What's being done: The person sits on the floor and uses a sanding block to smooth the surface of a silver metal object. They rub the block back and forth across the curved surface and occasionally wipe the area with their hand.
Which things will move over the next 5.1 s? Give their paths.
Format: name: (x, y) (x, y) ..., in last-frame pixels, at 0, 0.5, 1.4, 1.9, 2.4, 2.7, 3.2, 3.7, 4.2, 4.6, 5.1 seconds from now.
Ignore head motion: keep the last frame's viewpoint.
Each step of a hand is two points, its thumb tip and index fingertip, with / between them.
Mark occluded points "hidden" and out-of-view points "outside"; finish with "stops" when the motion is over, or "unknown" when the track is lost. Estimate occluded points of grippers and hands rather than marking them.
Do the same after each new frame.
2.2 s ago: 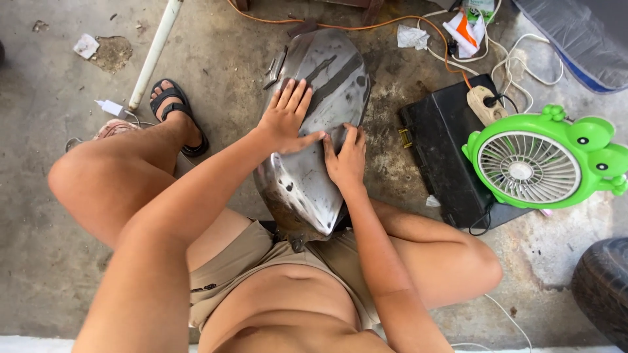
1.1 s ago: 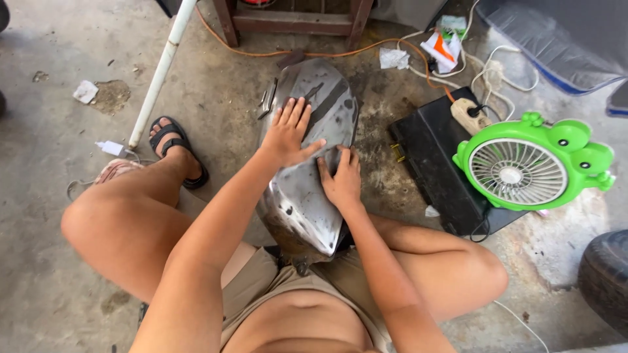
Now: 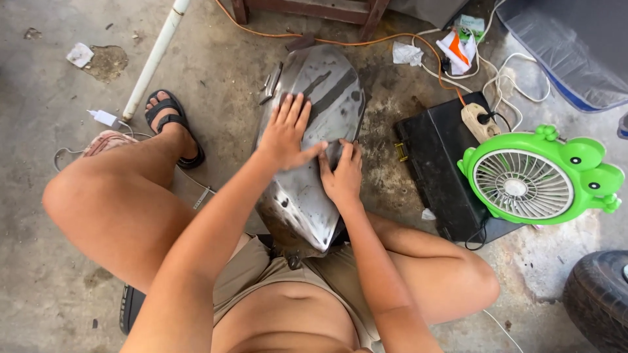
dark brown sanding block: (291, 102) (291, 103) (290, 105) (293, 94) (297, 83) (288, 111) (285, 111) (281, 110) (288, 87) (283, 118) (280, 144)
left hand: (325, 149)/(307, 103) (349, 92)/(327, 56) (330, 143)/(305, 105) (350, 88)/(328, 58) (333, 123)/(310, 81) (326, 155)/(302, 111) (325, 155)/(299, 111) (324, 151)/(294, 109) (329, 130)/(301, 86) (323, 166)/(297, 118) (320, 189)/(294, 145)

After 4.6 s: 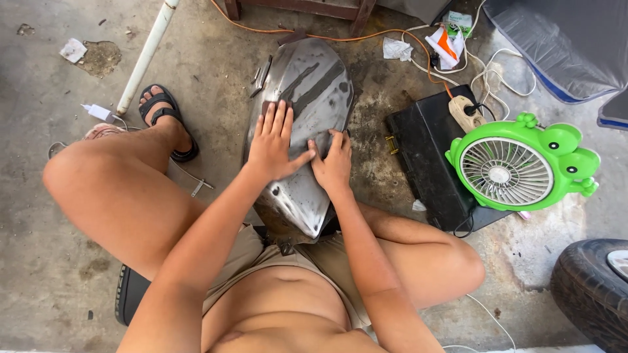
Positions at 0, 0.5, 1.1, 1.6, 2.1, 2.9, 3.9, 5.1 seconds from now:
dark brown sanding block: (275, 109) (271, 134) (272, 114) (274, 113) (278, 118) (274, 116) (279, 118) (275, 95)
left hand: (313, 156)/(289, 109) (309, 178)/(285, 135) (315, 154)/(287, 115) (320, 151)/(291, 113) (321, 156)/(294, 118) (319, 145)/(289, 112) (323, 151)/(295, 117) (321, 127)/(289, 93)

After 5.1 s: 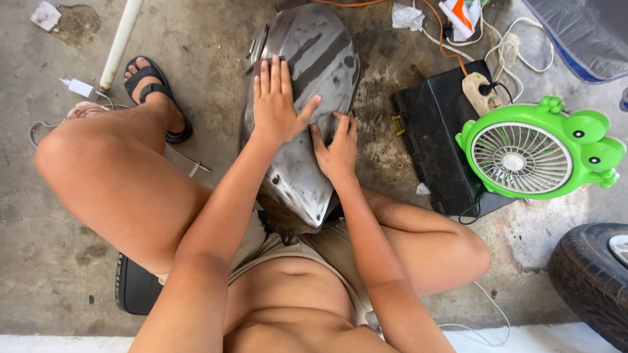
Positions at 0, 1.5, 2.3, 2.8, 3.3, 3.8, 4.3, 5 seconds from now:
dark brown sanding block: (269, 70) (274, 76) (273, 85) (279, 83) (269, 80) (281, 91) (276, 74) (275, 79)
left hand: (320, 108)/(284, 68) (321, 115)/(290, 76) (322, 127)/(290, 86) (324, 122)/(293, 82) (321, 118)/(287, 78) (327, 130)/(298, 89) (323, 115)/(292, 77) (327, 116)/(295, 78)

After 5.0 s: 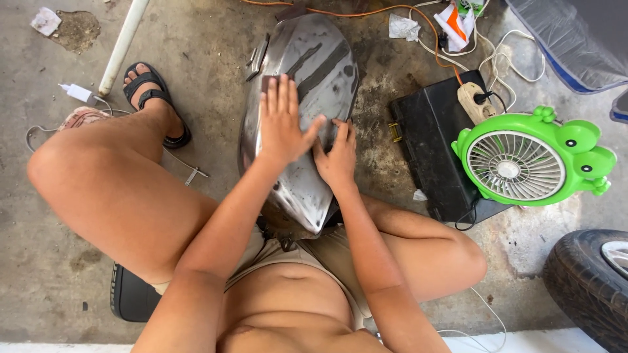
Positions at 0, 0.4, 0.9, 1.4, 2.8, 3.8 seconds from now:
dark brown sanding block: (276, 85) (285, 96) (281, 81) (290, 88) (297, 94) (277, 81)
left hand: (326, 122)/(295, 84) (328, 134)/(298, 95) (324, 117)/(295, 82) (335, 132)/(308, 91) (337, 133)/(309, 93) (320, 114)/(286, 76)

